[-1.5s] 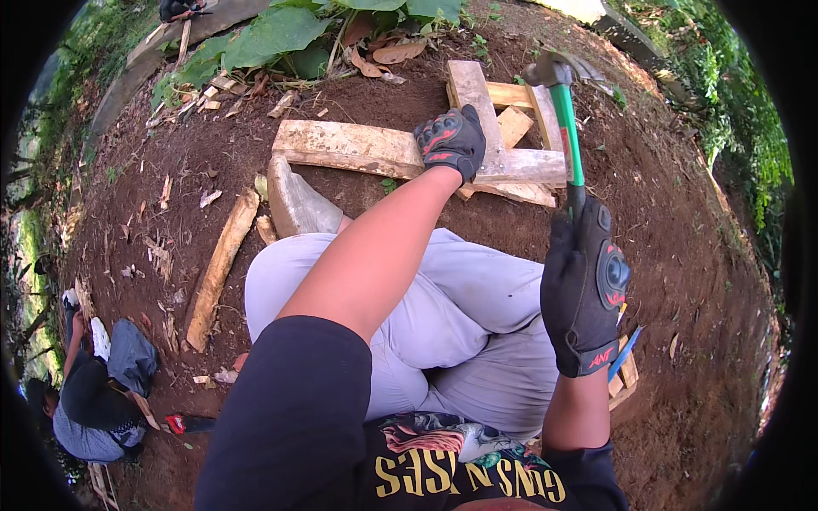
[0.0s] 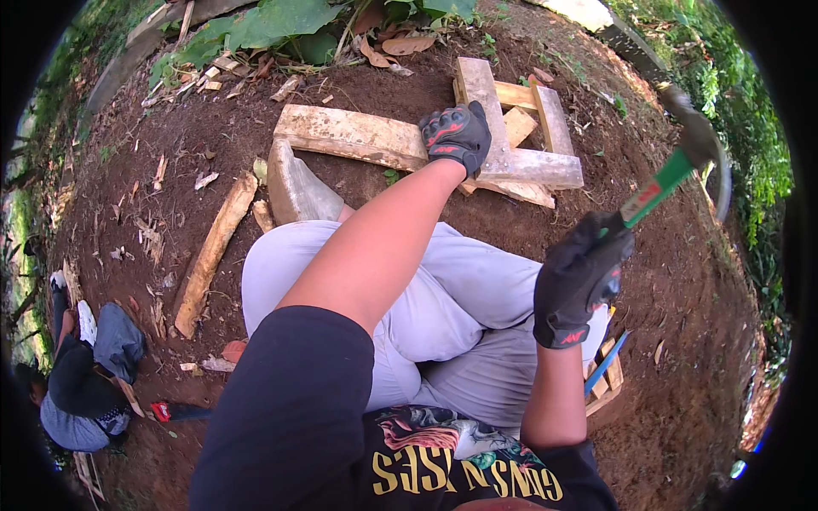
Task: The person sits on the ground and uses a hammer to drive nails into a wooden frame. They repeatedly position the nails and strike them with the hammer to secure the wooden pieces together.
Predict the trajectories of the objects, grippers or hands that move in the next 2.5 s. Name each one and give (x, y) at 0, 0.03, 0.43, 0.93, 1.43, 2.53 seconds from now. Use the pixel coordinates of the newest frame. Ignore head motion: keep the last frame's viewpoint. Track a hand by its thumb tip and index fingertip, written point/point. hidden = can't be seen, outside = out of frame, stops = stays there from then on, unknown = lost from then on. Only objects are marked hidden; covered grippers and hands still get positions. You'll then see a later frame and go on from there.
green-handled claw hammer: (665, 179) (570, 163) (669, 158) (534, 120) (535, 84) (597, 42)
left hand: (474, 104)/(464, 123) (475, 105)/(465, 123) (470, 106)/(460, 122) (450, 94)/(427, 105) (462, 91)/(446, 79) (585, 256)/(589, 247)
right hand: (564, 221)/(568, 222) (537, 227)/(544, 226) (568, 211)/(576, 208) (522, 188)/(525, 195) (487, 142)/(484, 143) (558, 64)/(533, 69)

